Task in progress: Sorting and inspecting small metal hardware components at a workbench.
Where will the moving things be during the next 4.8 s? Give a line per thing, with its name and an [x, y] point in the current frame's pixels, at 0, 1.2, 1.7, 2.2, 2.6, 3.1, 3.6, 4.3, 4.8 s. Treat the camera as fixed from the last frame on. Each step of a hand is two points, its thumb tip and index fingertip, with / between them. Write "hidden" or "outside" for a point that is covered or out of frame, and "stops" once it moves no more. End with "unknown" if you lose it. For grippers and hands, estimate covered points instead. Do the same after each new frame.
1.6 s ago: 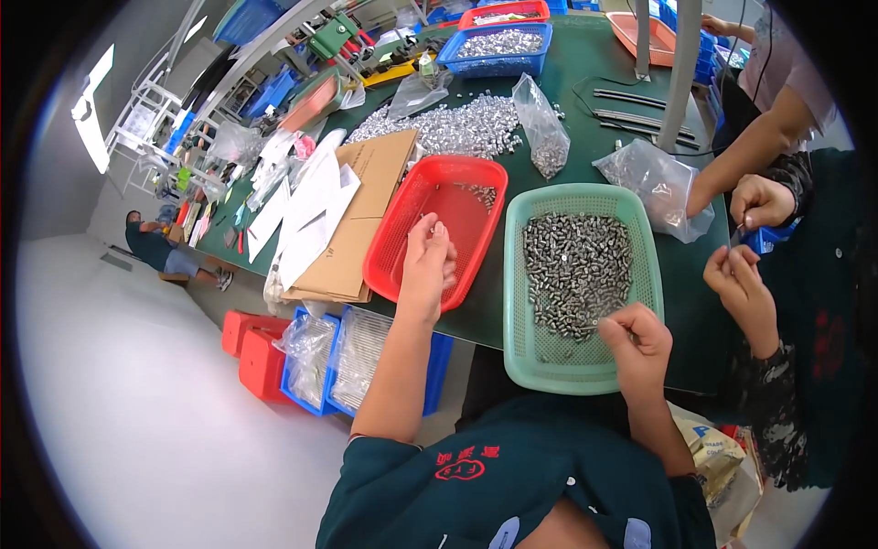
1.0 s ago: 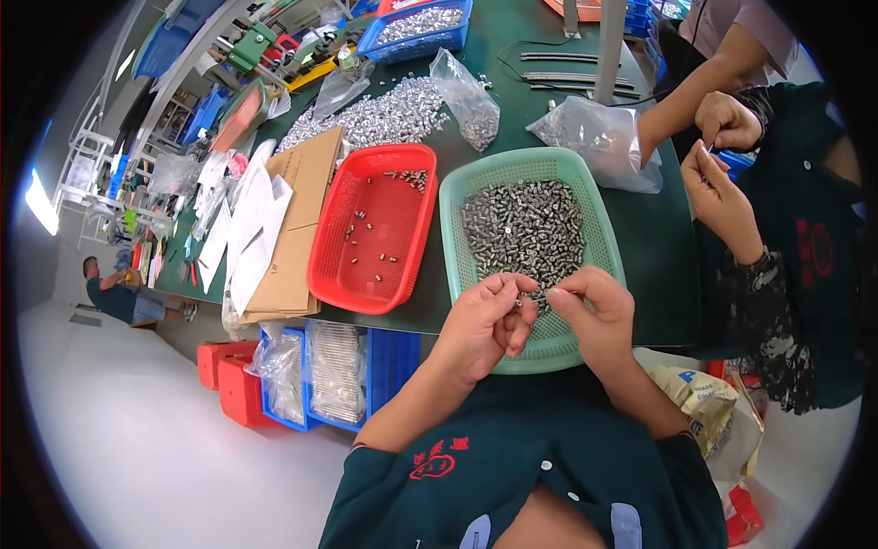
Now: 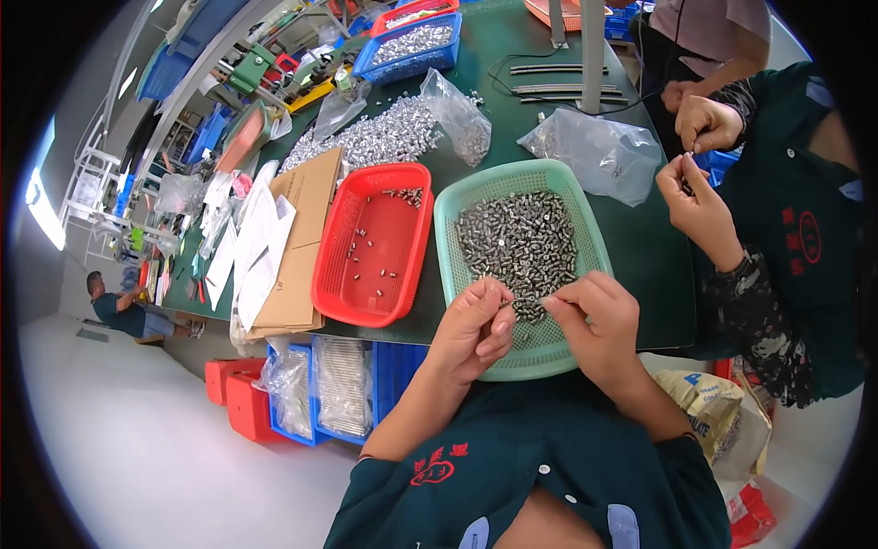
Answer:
handful of small metal sleeves: hidden hidden hidden hidden hidden hidden [515, 249] [499, 327] [501, 335]
thin metal gauge pin: [536, 303] [537, 305] hidden hidden hidden hidden hidden [515, 296] [516, 298]
left hand: [490, 286]/[505, 298] [515, 306]/[515, 301] [641, 203]/[643, 198] [596, 154]/[590, 154] [600, 162]/[593, 163] [616, 172]/[612, 171] [512, 214]/[528, 230] [489, 276]/[506, 326] [501, 281]/[512, 338]
right hand: [553, 302]/[563, 299] [549, 309]/[554, 311] [584, 335]/[596, 337] [616, 334]/[623, 335] [620, 325]/[626, 328] [614, 331]/[618, 333] [596, 327]/[602, 330] [528, 289]/[530, 291] [523, 295]/[525, 300]

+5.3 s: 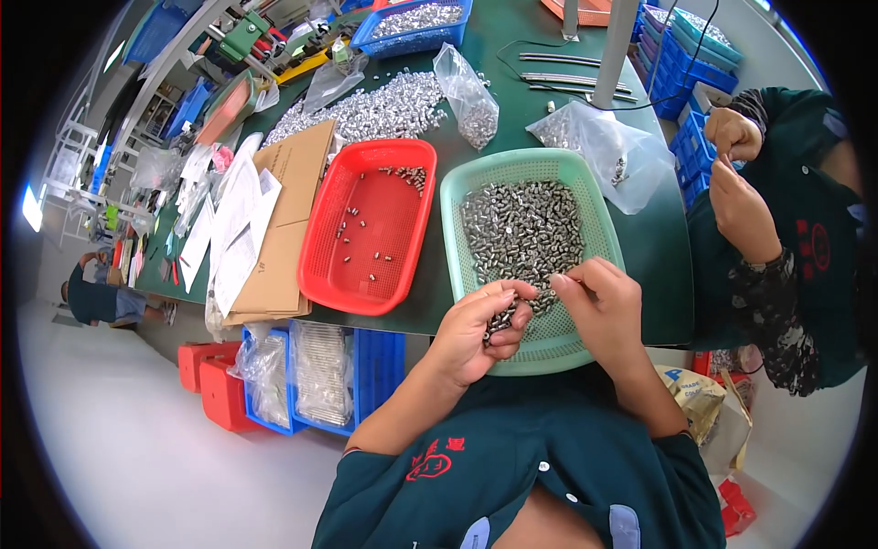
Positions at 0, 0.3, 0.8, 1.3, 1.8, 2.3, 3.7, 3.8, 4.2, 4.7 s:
left hand: [507, 292]/[530, 294] [507, 292]/[531, 288] [510, 290]/[535, 284] [518, 293]/[527, 309] [517, 290]/[543, 292] [524, 297]/[547, 288] [513, 291]/[543, 284] [514, 291]/[544, 284] [521, 284]/[547, 275] [517, 279]/[526, 303]
right hand: [558, 278]/[573, 286] [546, 290]/[555, 294] [543, 291]/[548, 294] [540, 293]/[542, 297] [560, 288]/[562, 291] [548, 304]/[552, 304] [547, 298]/[548, 298] [549, 297]/[549, 298] [547, 294]/[543, 299] [555, 284]/[556, 289]

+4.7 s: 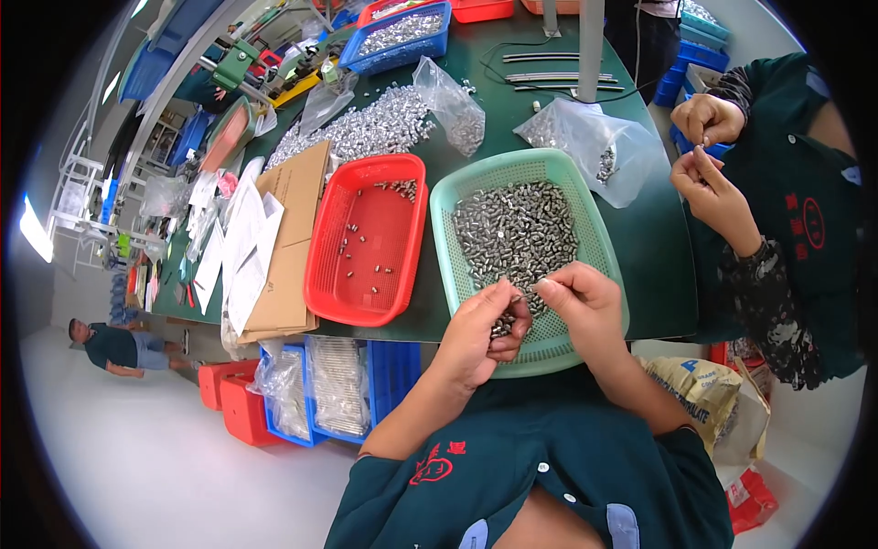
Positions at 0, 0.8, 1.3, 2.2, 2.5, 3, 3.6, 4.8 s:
left hand: [506, 283]/[517, 305] [505, 280]/[535, 291] [507, 288]/[541, 283] [500, 300]/[511, 293] [498, 297]/[509, 294] [504, 297]/[516, 296] [490, 283]/[515, 296] [488, 284]/[517, 289]
right hand: [544, 285]/[545, 290] [564, 270]/[565, 279] [539, 289]/[535, 285] [552, 282]/[562, 287] [541, 282]/[542, 291] [532, 295]/[540, 301] [550, 281]/[561, 288] [550, 282]/[561, 289]

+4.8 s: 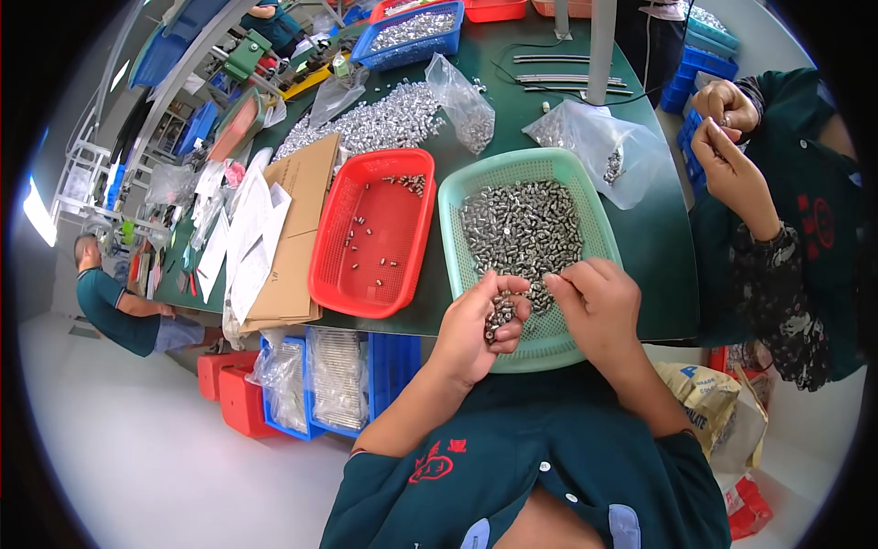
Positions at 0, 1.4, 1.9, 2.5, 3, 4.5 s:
handful of small metal sleeves: [498, 316] hidden [509, 308] [504, 320] [515, 320] [511, 328]
left hand: [495, 277]/[524, 284] [532, 290]/[537, 304] [512, 271]/[536, 279] [512, 285]/[523, 290] [520, 284]/[521, 295] [508, 268]/[546, 280]
right hand: [557, 277]/[568, 285] [543, 286]/[551, 291] [566, 274]/[571, 286] [545, 283]/[553, 292] [540, 292]/[542, 293] [532, 296]/[536, 296]

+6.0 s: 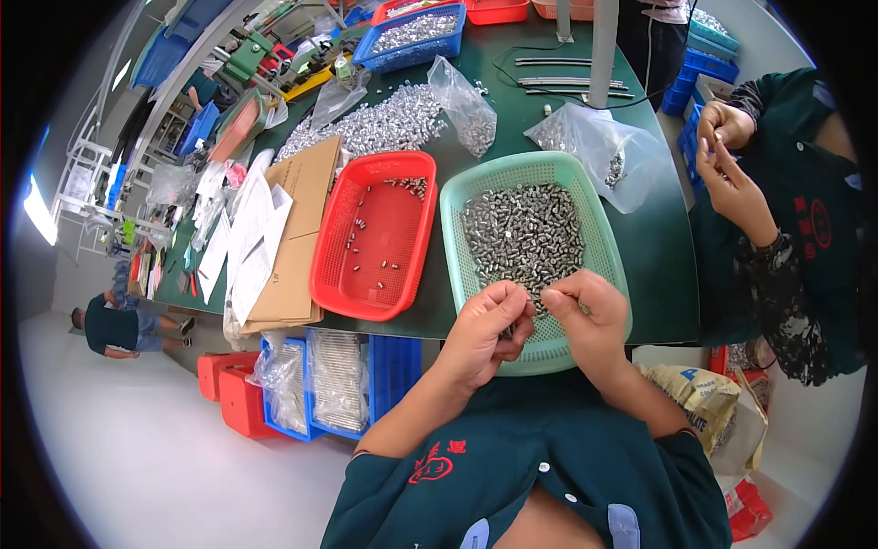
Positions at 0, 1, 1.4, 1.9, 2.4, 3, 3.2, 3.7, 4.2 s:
handful of small metal sleeves: [509, 331] [500, 328] [505, 320] [507, 324] [511, 329] [483, 313] [416, 278] [498, 312] [513, 316]
thin metal gauge pin: hidden hidden [525, 301] [542, 294] hidden hidden hidden hidden [538, 292]
left hand: [517, 289]/[527, 303] [517, 296]/[528, 321] [510, 278]/[530, 301] [521, 288]/[534, 311] [529, 292]/[537, 317] [486, 280]/[492, 300] [402, 245]/[426, 254] [499, 279]/[510, 283] [512, 282]/[527, 297]
right hand: [546, 295]/[552, 299] [565, 285]/[568, 291] [538, 306]/[545, 297] [554, 292]/[561, 290] [559, 290]/[564, 293] [579, 264]/[580, 273] [579, 273]/[578, 280] [557, 285]/[558, 287] [552, 286]/[555, 291]

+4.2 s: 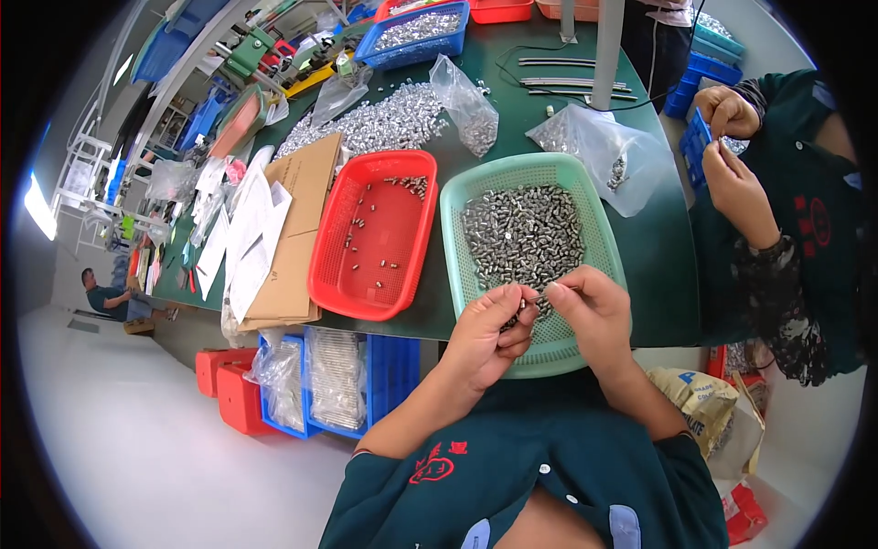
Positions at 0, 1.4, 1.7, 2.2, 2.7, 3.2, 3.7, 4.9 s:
handful of small metal sleeves: [512, 318] [500, 317] [498, 318] [506, 328] [509, 317] [502, 323] [500, 330] [497, 338]
thin metal gauge pin: [538, 295] hidden hidden hidden hidden [536, 291] [525, 307] [528, 311]
left hand: [511, 284]/[527, 300] [504, 284]/[531, 286] [503, 289]/[516, 289] [514, 291]/[519, 304] [512, 278]/[523, 298] [511, 294]/[533, 286] [514, 299]/[537, 284] [518, 303]/[537, 281]
right hand: [551, 289]/[555, 294] [561, 281]/[560, 291] [566, 284]/[577, 287] [537, 305]/[545, 303] [561, 285]/[566, 286] [552, 285]/[552, 293] [544, 291]/[540, 297] [540, 303]/[538, 306]

